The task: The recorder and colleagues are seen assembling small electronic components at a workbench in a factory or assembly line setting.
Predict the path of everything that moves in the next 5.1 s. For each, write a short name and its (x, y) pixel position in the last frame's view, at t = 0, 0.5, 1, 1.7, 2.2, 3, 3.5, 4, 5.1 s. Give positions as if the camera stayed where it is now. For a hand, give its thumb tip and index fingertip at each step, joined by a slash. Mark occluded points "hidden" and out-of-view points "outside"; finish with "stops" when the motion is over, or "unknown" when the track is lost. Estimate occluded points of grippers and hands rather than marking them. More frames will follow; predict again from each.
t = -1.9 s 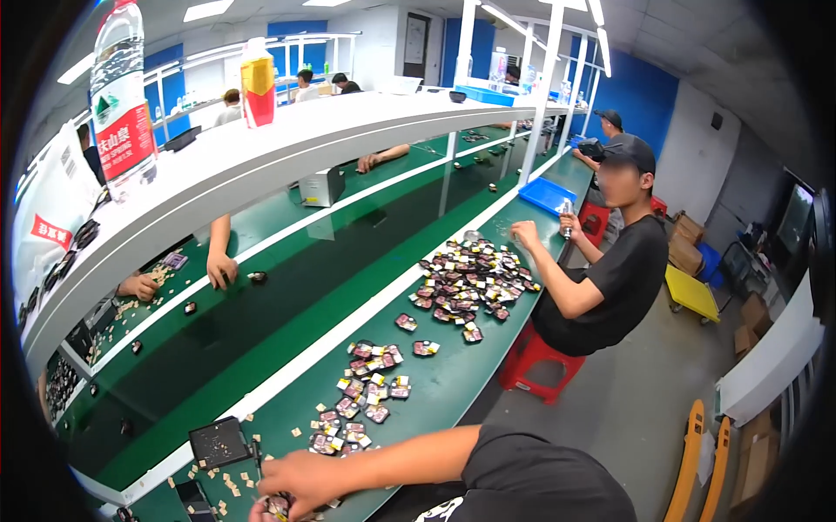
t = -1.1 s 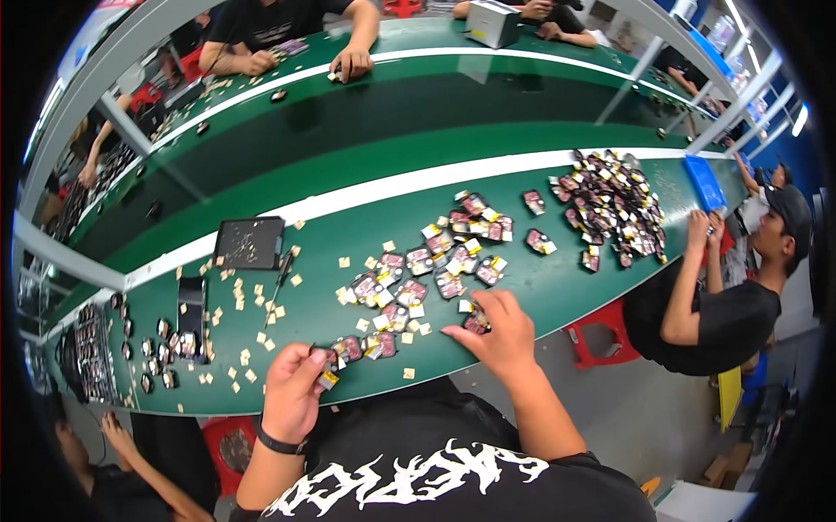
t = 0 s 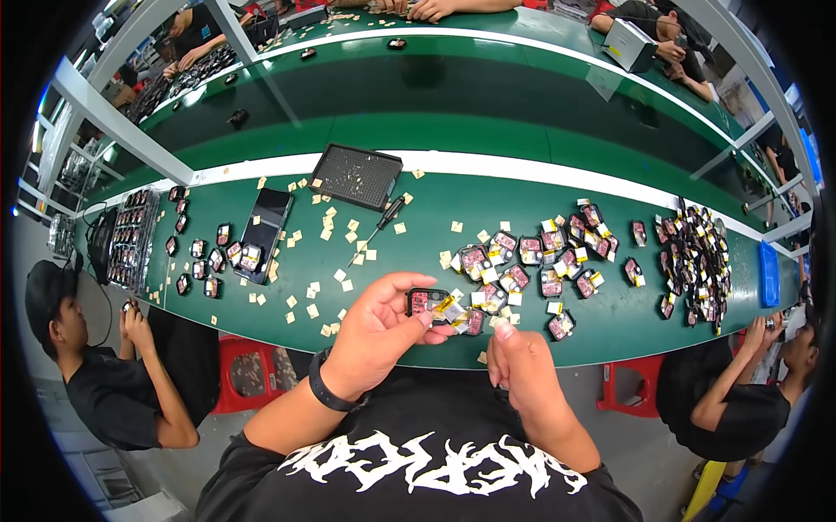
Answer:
metal tweezers: hidden (466, 371) (480, 340) (464, 345) (469, 338) hidden hidden hidden hidden
black electronic module with battery: (428, 304) (430, 303) (438, 315) (437, 327) (442, 324) (455, 330) (442, 326) (209, 234) hidden
black electronic module with battery: (560, 325) (560, 325) (560, 325) (560, 325) (560, 325) hidden hidden (563, 333) (443, 304)
left hand: (430, 315)/(430, 287) (424, 316)/(424, 289) (431, 327)/(434, 306) (436, 341)/(434, 316) (437, 332)/(433, 313) (445, 344)/(449, 331) (421, 332)/(428, 320) (219, 235)/(219, 234) (436, 316)/(445, 280)
right hand: (498, 324)/(502, 375) (463, 348)/(463, 347) (457, 344)/(474, 347) (461, 349)/(457, 319) (458, 345)/(464, 336) (459, 327)/(472, 312) (466, 331)/(468, 316) (551, 333)/(573, 301) (465, 329)/(466, 329)

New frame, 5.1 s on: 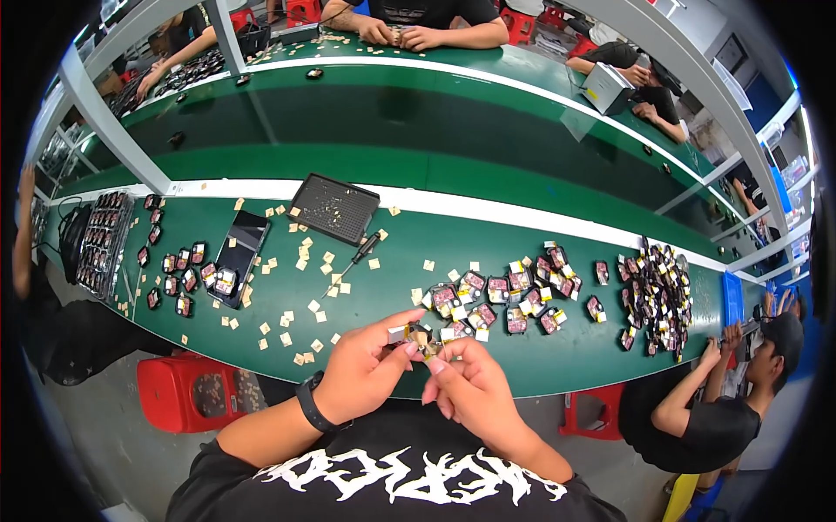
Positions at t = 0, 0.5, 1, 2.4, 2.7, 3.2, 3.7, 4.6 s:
metal tweezers: hidden (453, 345) (426, 352) hidden hidden hidden (421, 381) (383, 376)
black electronic module with battery: (418, 338) (429, 336) (425, 345) (378, 366) (371, 367) (364, 383) (389, 343) (333, 331)
left hand: (410, 348)/(419, 315) (419, 351)/(430, 317) (403, 351)/(409, 324) (372, 374)/(386, 364) (376, 373)/(398, 350) (364, 388)/(387, 361) (384, 354)/(407, 327) (338, 346)/(359, 322)
right hand: (438, 361)/(438, 361) (437, 357)/(440, 359) (416, 359)/(413, 364) (383, 373)/(388, 362) (405, 382)/(409, 354) (414, 405)/(422, 427) (419, 385)/(423, 379) (363, 360)/(382, 366)

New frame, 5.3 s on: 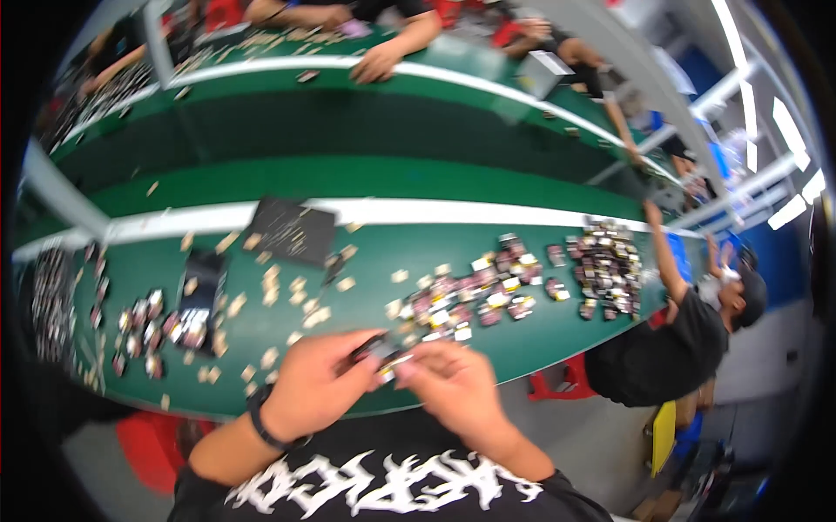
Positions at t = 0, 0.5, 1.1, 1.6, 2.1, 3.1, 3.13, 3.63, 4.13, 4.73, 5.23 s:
metal tweezers: (407, 376) (413, 360) hidden hidden hidden (398, 389) (394, 388) hidden hidden hidden (399, 390)
black electronic module with battery: (380, 352) (385, 351) (384, 365) (384, 348) (378, 347) (368, 348) (365, 346) (168, 345) (189, 331) hidden hidden
black electronic module with battery: (392, 362) (392, 362) (392, 362) (392, 362) (392, 362) (392, 362) (392, 362) (392, 362) (392, 362) (332, 358) (339, 339)
left hand: (370, 360)/(380, 337) (383, 360)/(392, 354) (381, 373)/(396, 356) (389, 356)/(401, 353) (377, 359)/(389, 337) (375, 364)/(376, 330) (375, 361)/(375, 329) (173, 358)/(163, 334) (203, 339)/(190, 314) (329, 362)/(330, 344) (335, 345)/(343, 319)
right hand: (400, 370)/(401, 357) (395, 364)/(395, 358) (393, 362)/(400, 360) (399, 355)/(392, 345) (398, 356)/(387, 344) (393, 378)/(380, 339) (392, 379)/(377, 338) (433, 335)/(429, 295) (401, 346)/(404, 301) (403, 352)/(393, 369) (389, 368)/(382, 372)

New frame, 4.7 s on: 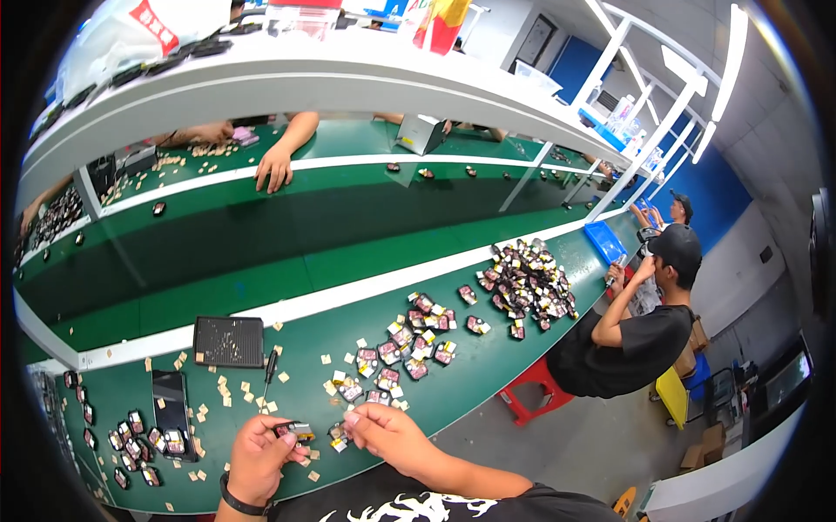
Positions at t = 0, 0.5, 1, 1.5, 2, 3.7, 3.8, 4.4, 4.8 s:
metal tweezers: hidden (355, 447) (345, 425) (341, 432) (342, 416) hidden hidden hidden hidden
black electronic module with battery: (295, 432) (296, 416) (311, 410) (315, 412) (330, 427) hidden hidden (168, 421) (152, 417)
left hand: (292, 435)/(289, 421) (292, 420)/(294, 398) (293, 418)/(301, 400) (298, 416)/(307, 400) (325, 429)/(326, 415) (268, 431)/(266, 419) (244, 428)/(242, 417) (175, 418)/(170, 406) (154, 420)/(149, 410)
right hand: (349, 415)/(348, 431) (341, 430)/(337, 435) (331, 429)/(338, 429) (342, 429)/(350, 425) (345, 421)/(341, 409) (380, 413)/(380, 394) (383, 407)/(380, 389) (402, 404)/(399, 377) (392, 407)/(391, 380)

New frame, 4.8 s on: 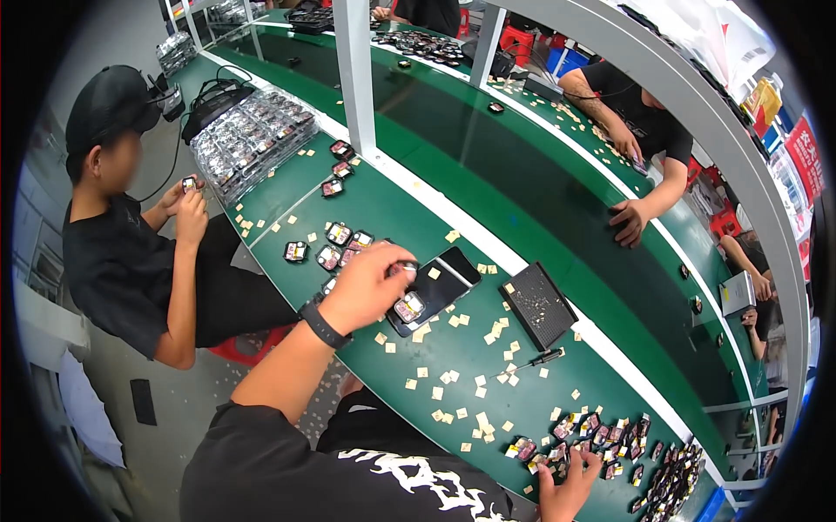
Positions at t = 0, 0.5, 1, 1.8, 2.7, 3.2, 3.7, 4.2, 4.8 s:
black electronic module with battery: (522, 449) (522, 449) (522, 449) (535, 447) (542, 448) hidden hidden hidden (572, 487)
left hand: (405, 274)/(409, 262) (361, 219)/(355, 200) (515, 443)/(524, 434) (533, 474)/(556, 442) (544, 458)/(560, 447) (540, 439)/(540, 440) (564, 450)/(560, 442) (562, 437)/(568, 426) (580, 501)/(576, 492)
right hand: (551, 464)/(578, 450) (531, 469)/(554, 456) (516, 477)/(542, 467) (570, 466)/(545, 477) (545, 467)/(543, 471) (555, 467)/(550, 461) (582, 470)/(559, 468) (574, 505)/(564, 504) (562, 510)/(563, 506)

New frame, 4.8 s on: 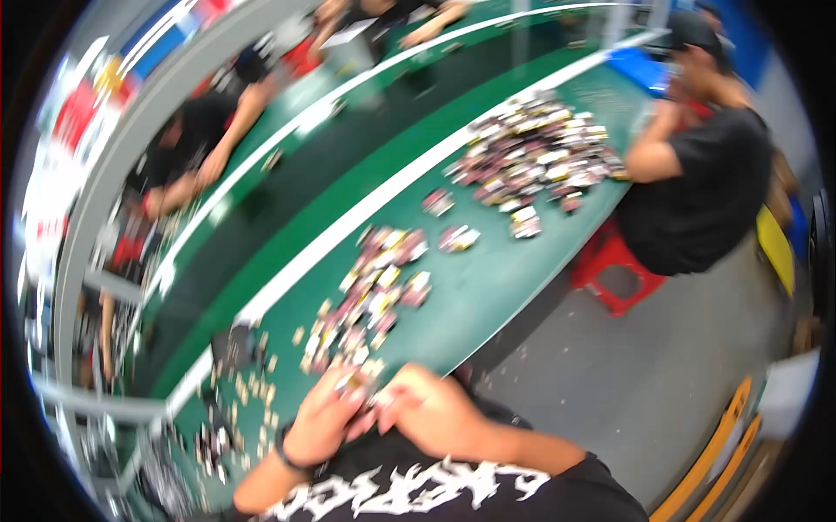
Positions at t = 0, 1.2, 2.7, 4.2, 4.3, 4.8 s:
black electronic module with battery: (355, 388) (333, 387) (309, 427) (206, 453) (208, 452) (201, 448)
left hand: (355, 395)/(368, 382) (323, 398)/(330, 382) (305, 434)/(309, 418) (212, 470)/(196, 442) (213, 469)/(198, 441) (209, 443)/(204, 444)
right hand: (387, 402)/(383, 399) (347, 399)/(342, 388) (312, 423)/(318, 422) (392, 335)/(387, 331) (387, 336)/(384, 331) (365, 373)/(352, 366)

